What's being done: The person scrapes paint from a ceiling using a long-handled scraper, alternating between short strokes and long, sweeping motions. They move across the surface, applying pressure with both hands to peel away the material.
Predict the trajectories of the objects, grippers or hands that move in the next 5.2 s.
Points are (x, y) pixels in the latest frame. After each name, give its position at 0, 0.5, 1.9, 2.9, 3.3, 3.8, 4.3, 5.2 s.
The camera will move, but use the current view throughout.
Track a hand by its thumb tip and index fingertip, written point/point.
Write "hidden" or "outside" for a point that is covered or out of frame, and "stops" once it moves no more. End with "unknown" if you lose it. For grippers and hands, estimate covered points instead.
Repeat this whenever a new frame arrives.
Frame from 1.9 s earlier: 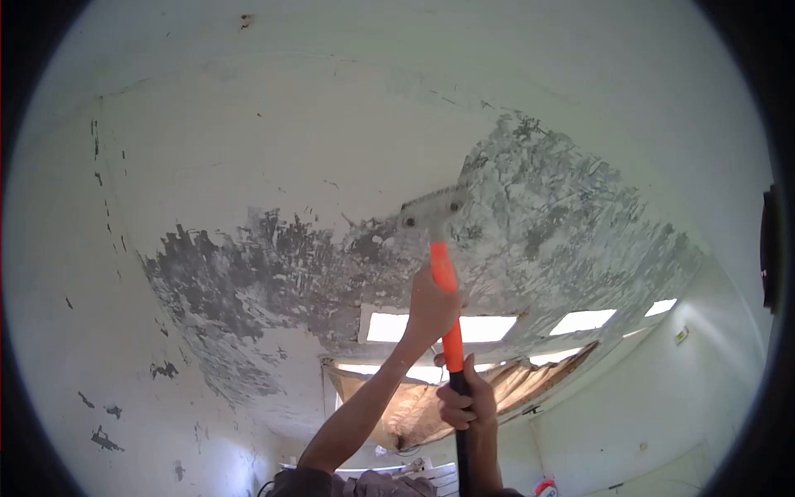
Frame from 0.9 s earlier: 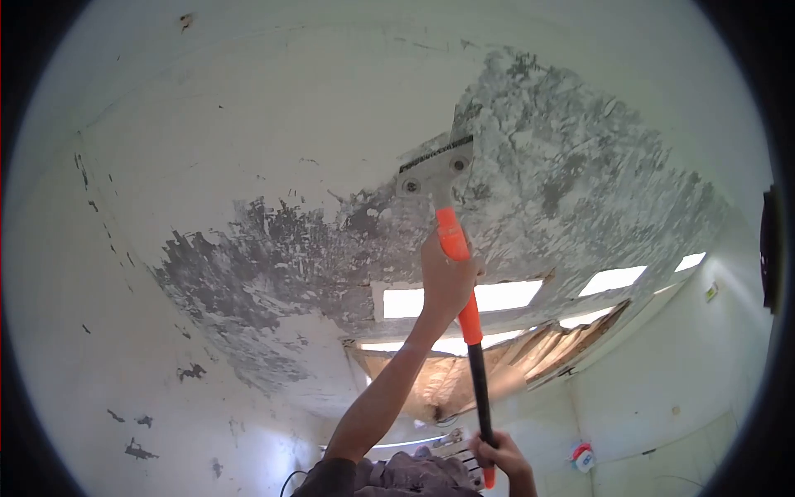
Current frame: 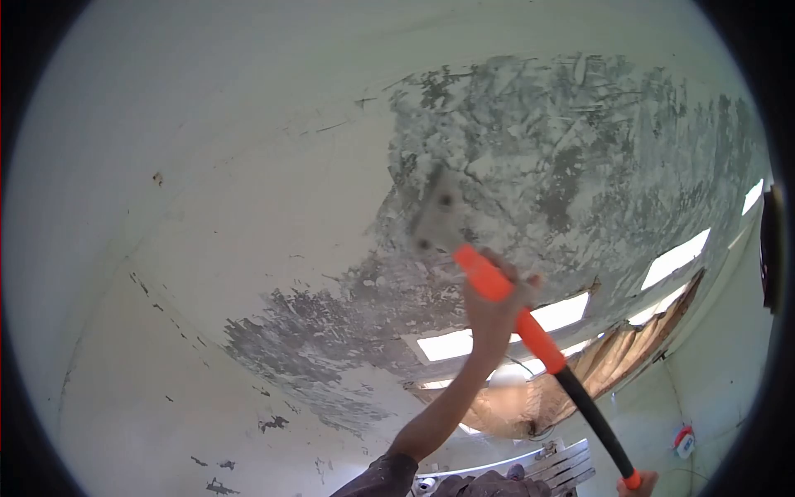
orange and black long-handled scraper: (556, 365) (479, 353) (630, 320) (601, 274) (589, 295) (580, 297) (620, 306) (600, 327)
left hand: (530, 287)/(504, 266) (395, 259)/(359, 257) (582, 224)/(561, 238) (561, 168)/(537, 197) (536, 183)/(496, 222) (522, 194)/(518, 213) (575, 216)/(554, 239) (552, 219)/(515, 259)
right hand: (619, 488)/(631, 486) (643, 487)/(651, 465) unknown

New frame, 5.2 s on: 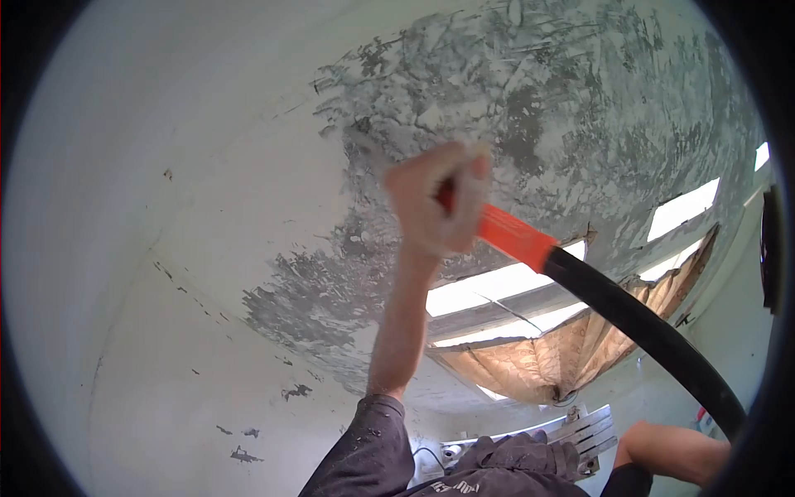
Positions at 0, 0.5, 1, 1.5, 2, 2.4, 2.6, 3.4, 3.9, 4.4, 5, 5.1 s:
orange and black long-handled scraper: (543, 255) (490, 260) (528, 250) (468, 279) (354, 376) (391, 438) (397, 403) (497, 281) (492, 281) (548, 260) (613, 233) (617, 237)
left hand: (467, 148)/(444, 191) (428, 166)/(416, 204) (439, 166)/(428, 195) (377, 212)/(377, 220) (357, 358)/(360, 367) (387, 423)/(391, 427) (384, 380)/(383, 384) (382, 240)/(383, 243) (403, 238)/(405, 237) unknown

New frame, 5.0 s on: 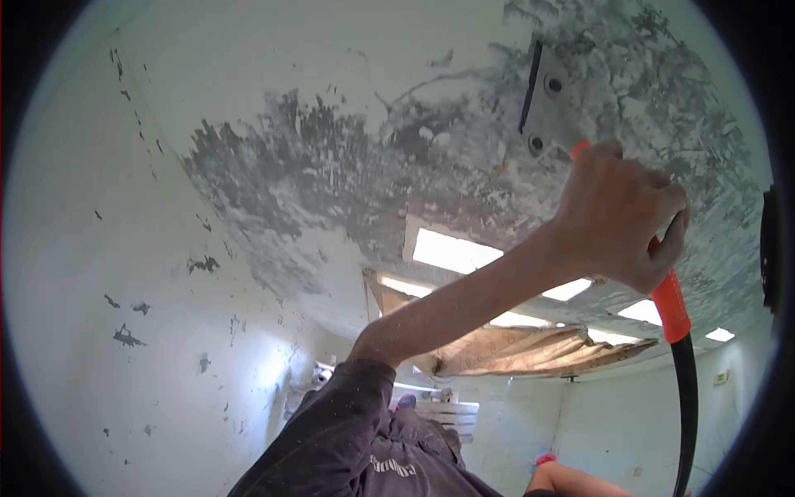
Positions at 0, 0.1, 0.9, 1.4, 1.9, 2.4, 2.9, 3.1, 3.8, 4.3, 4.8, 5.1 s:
orange and black long-handled scraper: (677, 333) (674, 336) (379, 204) (627, 333) (496, 242) (645, 335) (372, 216) (471, 271) (335, 239) (298, 270) (354, 313) (297, 274)
left hand: (658, 227)/(654, 228) (658, 228)/(652, 225) (328, 156)/(320, 182) (628, 220)/(603, 233) (419, 150)/(392, 179) (649, 241)/(639, 245) (274, 102)/(279, 124) (370, 144)/(376, 135) (296, 158)/(297, 161) (278, 207)/(274, 205) (333, 252)/(329, 250) (274, 209)/(273, 203)

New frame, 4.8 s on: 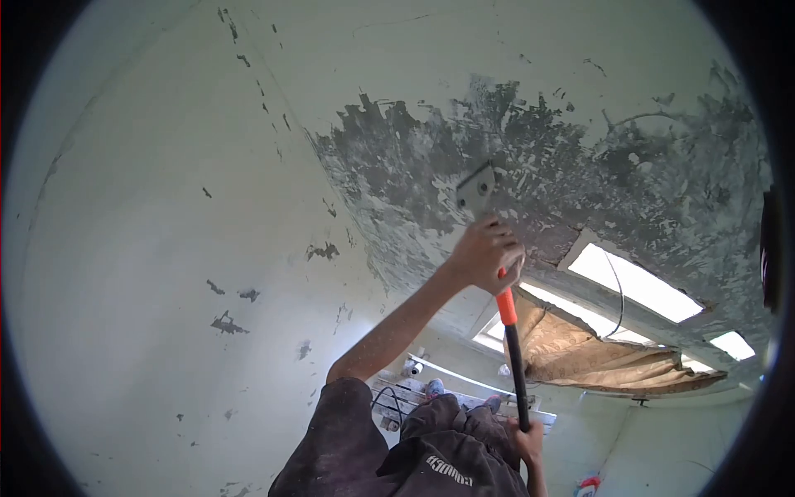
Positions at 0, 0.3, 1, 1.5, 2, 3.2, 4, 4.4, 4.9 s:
orange and black long-handled scraper: (509, 321) (459, 277) (494, 307) (454, 392) (481, 377) (413, 355) (450, 319) (439, 299) (439, 287)
left hand: (512, 259)/(509, 256) (463, 208)/(463, 201) (485, 253)/(474, 252) (369, 409)/(364, 410) (359, 415)/(359, 417) (394, 330)/(401, 335) (465, 264)/(446, 275) (455, 254)/(439, 257) (452, 231)/(429, 235)
right hand: (512, 423)/(515, 434) (474, 388)/(477, 399) (507, 401)/(512, 413) (504, 442)/(513, 445) (518, 429)/(527, 431) (432, 436)/(434, 446) (428, 406)/(431, 418) (403, 394)/(409, 404) (415, 383)/(419, 387)

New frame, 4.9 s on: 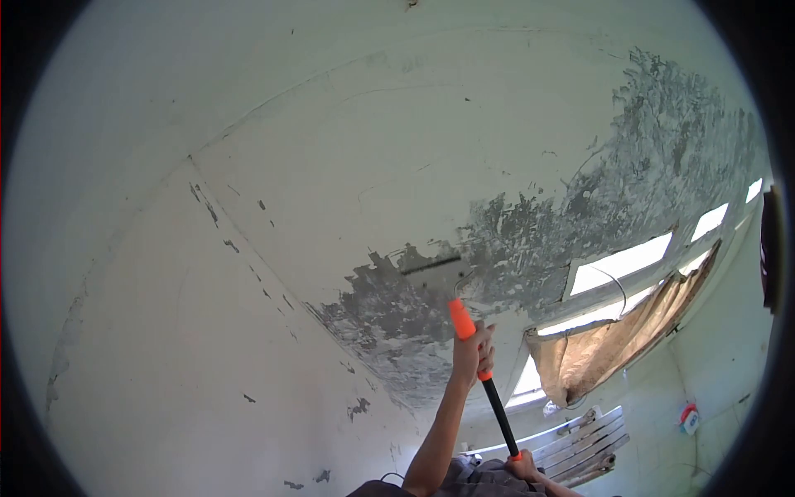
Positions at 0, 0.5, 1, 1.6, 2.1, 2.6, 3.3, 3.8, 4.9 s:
orange and black long-handled scraper: (486, 376) (465, 370) (454, 371) (447, 366) (450, 379) (460, 364) (474, 379) (494, 385) (501, 381)
left hand: (491, 326)/(477, 340) (470, 324)/(457, 339) (459, 322)/(444, 337) (450, 319)/(440, 333) (451, 329)/(442, 339) (462, 314)/(449, 329) (481, 331)/(467, 345) (504, 338)/(495, 346) (508, 331)/(499, 335)
right hand: (504, 460)/(508, 462) (500, 461)/(506, 463) (488, 461)/(494, 462) (481, 465)/(487, 467) (481, 464)/(488, 465) (489, 463)/(496, 466) (490, 485)/(494, 486) (492, 489)/(499, 491) (504, 483)/(509, 486)

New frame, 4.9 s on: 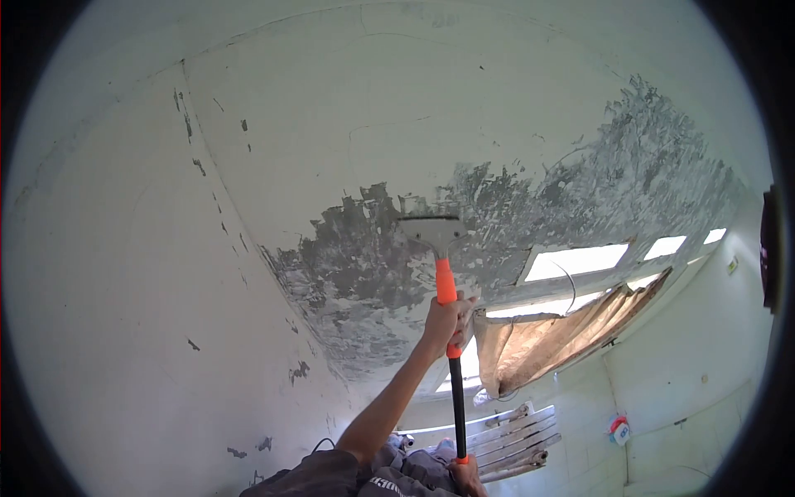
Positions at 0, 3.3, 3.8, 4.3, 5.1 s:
orange and black long-handled scraper: (453, 354) hidden (444, 335) (446, 325) (450, 308)

